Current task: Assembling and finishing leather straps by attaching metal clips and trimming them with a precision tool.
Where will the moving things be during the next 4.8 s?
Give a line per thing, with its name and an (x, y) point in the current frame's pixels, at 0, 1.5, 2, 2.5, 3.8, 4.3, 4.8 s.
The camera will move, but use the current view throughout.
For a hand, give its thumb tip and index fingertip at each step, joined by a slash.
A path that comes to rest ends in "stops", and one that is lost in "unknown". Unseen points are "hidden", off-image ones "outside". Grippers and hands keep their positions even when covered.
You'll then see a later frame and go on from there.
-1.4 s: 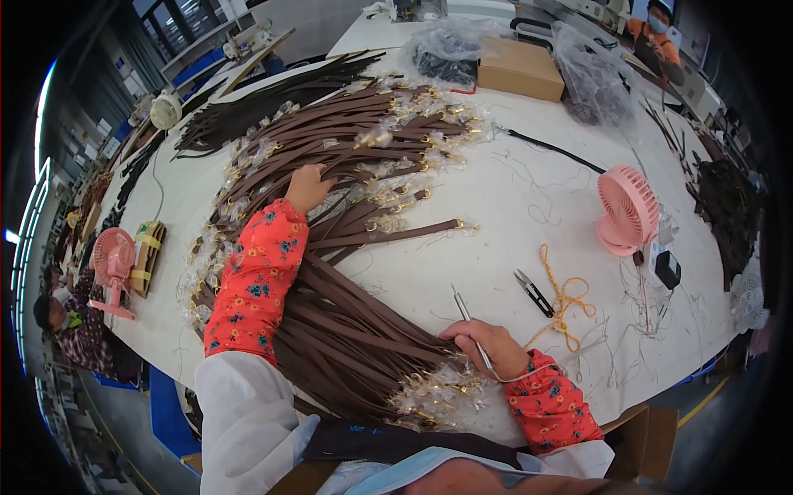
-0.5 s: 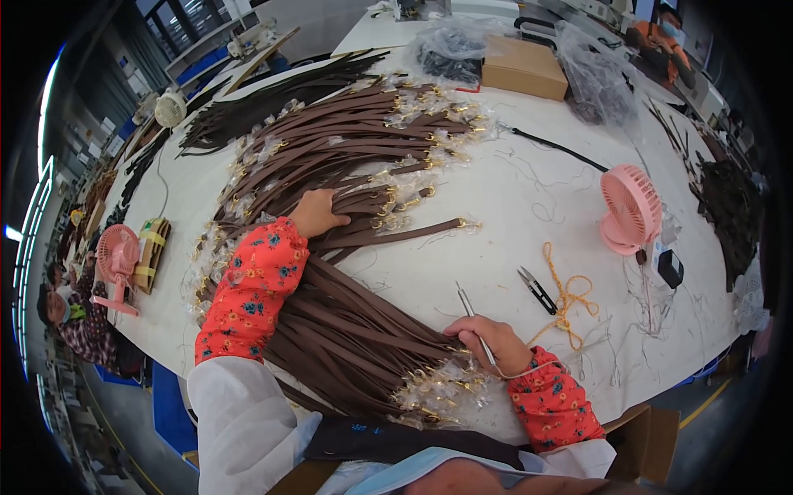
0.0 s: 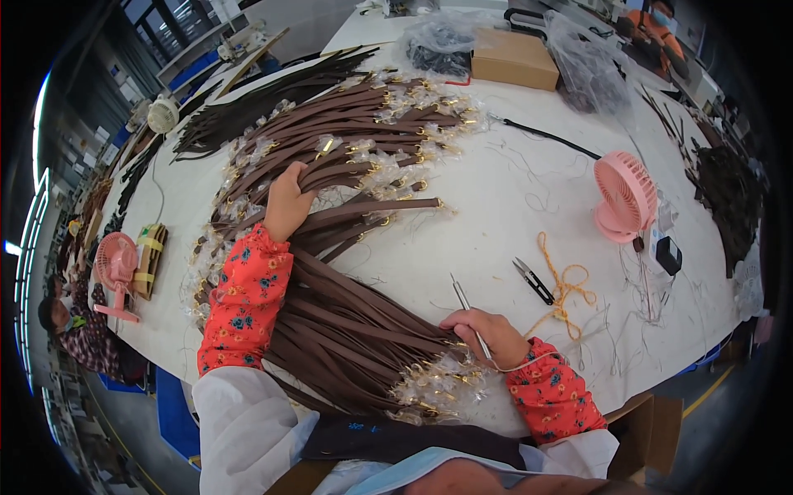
corded metal pen tool: (472, 321) (469, 320) (475, 320) (475, 319) (503, 291) (532, 286) (462, 336)
small bundle of brown straps: (297, 198) (141, 208) (115, 221) (84, 239) (282, 294) (284, 270) (271, 303)
large pile of brown straps: (339, 332) (339, 332) (339, 332) (339, 332) (346, 283) (343, 245) (343, 245)
left hand: (315, 188)/(311, 169) (75, 145)/(74, 153) unknown
right hand: (457, 329)/(451, 323) (453, 333)/(449, 324) (459, 330)/(457, 322) (460, 329)/(456, 319) (485, 289)/(483, 282) (518, 280)/(511, 270) (442, 354)/(436, 338)

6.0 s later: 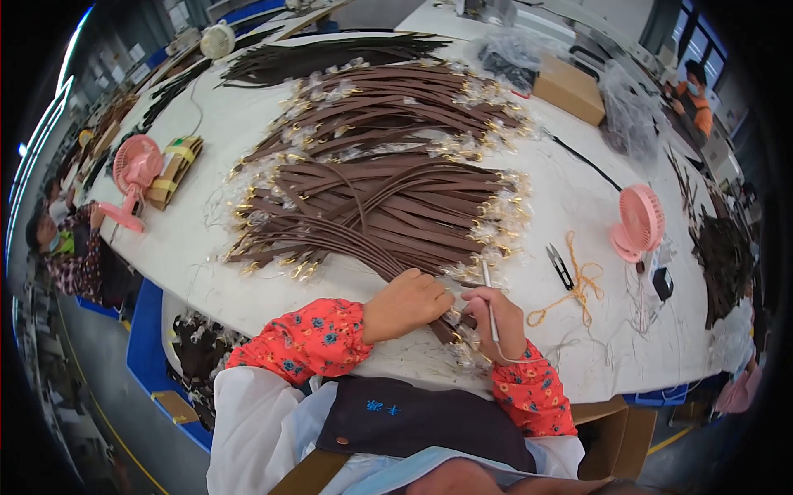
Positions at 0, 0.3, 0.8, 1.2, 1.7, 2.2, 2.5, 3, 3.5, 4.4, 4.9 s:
corded metal pen tool: (489, 301) (490, 304) (487, 304) (486, 304) (512, 287) (527, 278) (505, 310) (479, 296) (496, 323) (519, 314) (509, 288)
small bundle of brown straps: (353, 245) (348, 246) (354, 250) (354, 245) (389, 244) (396, 234) (398, 299) (381, 270) (372, 287) (361, 255) (364, 253)
left hand: (435, 307)/(440, 301) (457, 305)/(470, 289) (441, 294)/(452, 282) (412, 263)/(411, 261) (368, 236)/(383, 221) (328, 193)/(344, 180) (315, 279)/(333, 264) (300, 238)/(313, 227) (270, 243)/(282, 230) (426, 296)/(446, 263) (429, 295)/(442, 278)
right hand: (467, 305)/(470, 297) (456, 329)/(475, 309) (469, 328)/(480, 317) (462, 319)/(474, 293) (493, 303)/(494, 273) (505, 293)/(510, 263) (499, 321)/(493, 302) (473, 311)/(470, 291) (485, 331)/(485, 320) (506, 319)/(508, 309) (497, 301)/(501, 294)

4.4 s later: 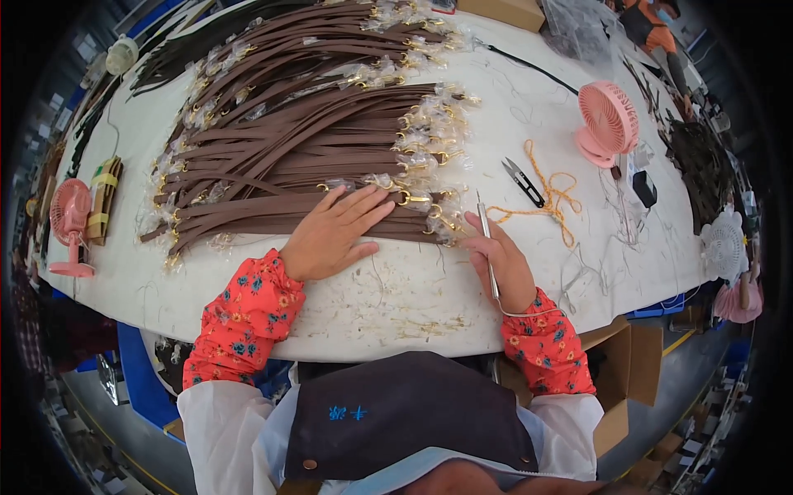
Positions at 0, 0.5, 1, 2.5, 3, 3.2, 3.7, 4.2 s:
corded metal pen tool: (488, 245) (469, 217) (462, 210) (496, 249) (495, 248) (495, 250) (487, 256) (485, 257)
single brown strap with gold clips: hidden (303, 231) (306, 247) (322, 245) stops
left hand: (375, 247)/(389, 203) (378, 244)/(388, 221) (404, 252)/(407, 237) (404, 270)/(408, 260) (419, 263)/(421, 252) (417, 267)/(417, 256) (425, 260)/(420, 254) (424, 259)/(420, 252)
right hand: (475, 253)/(473, 242) (459, 234)/(462, 225) (455, 227)/(456, 219) (494, 248)/(472, 238) (494, 242)/(473, 244) (494, 244)/(474, 247) (485, 253)/(464, 256) (482, 255)/(462, 258)

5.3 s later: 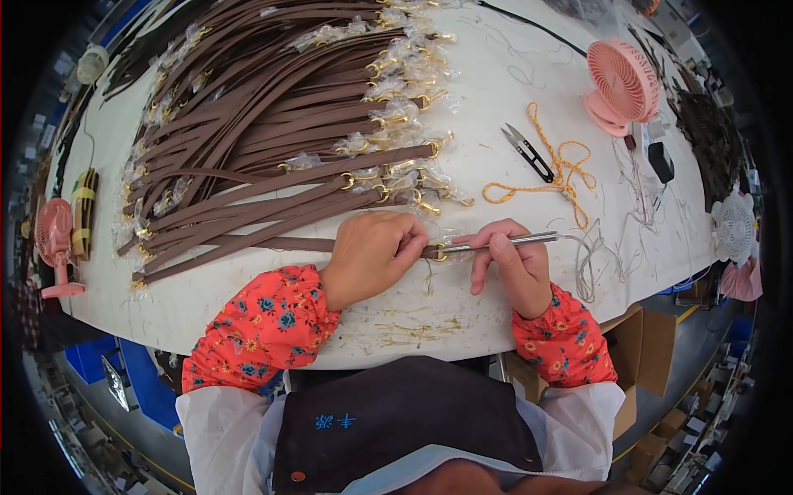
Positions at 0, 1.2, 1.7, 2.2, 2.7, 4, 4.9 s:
left hand: (421, 242)/(415, 242) (410, 240)/(405, 245) (409, 251)/(405, 238) (408, 262)/(409, 240) (411, 253)/(425, 238) (410, 250)/(407, 243) (416, 244)/(414, 236)
right hand: (497, 238)/(473, 243) (483, 244)/(461, 246) (498, 237)/(473, 236) (498, 238)/(471, 239) (507, 234)/(480, 246) (481, 246)/(462, 253) (489, 240)/(466, 249)

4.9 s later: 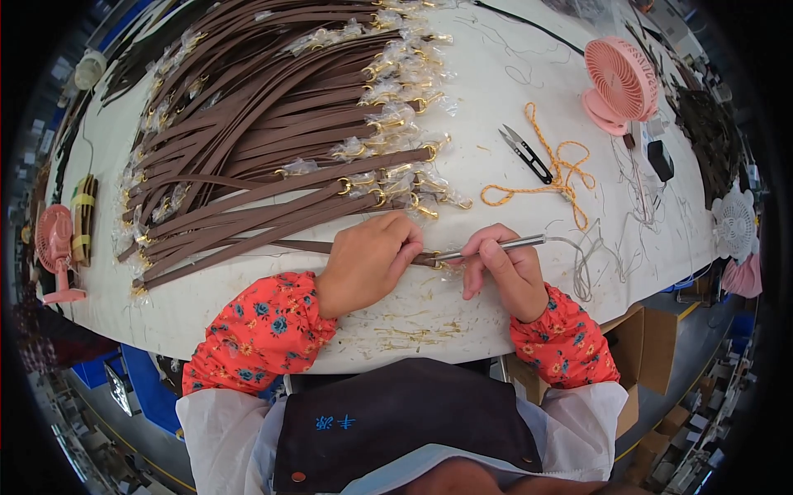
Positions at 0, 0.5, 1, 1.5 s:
left hand: (415, 248)/(412, 240) (409, 249)/(403, 244) (412, 252)/(406, 246) (403, 270)/(404, 261)

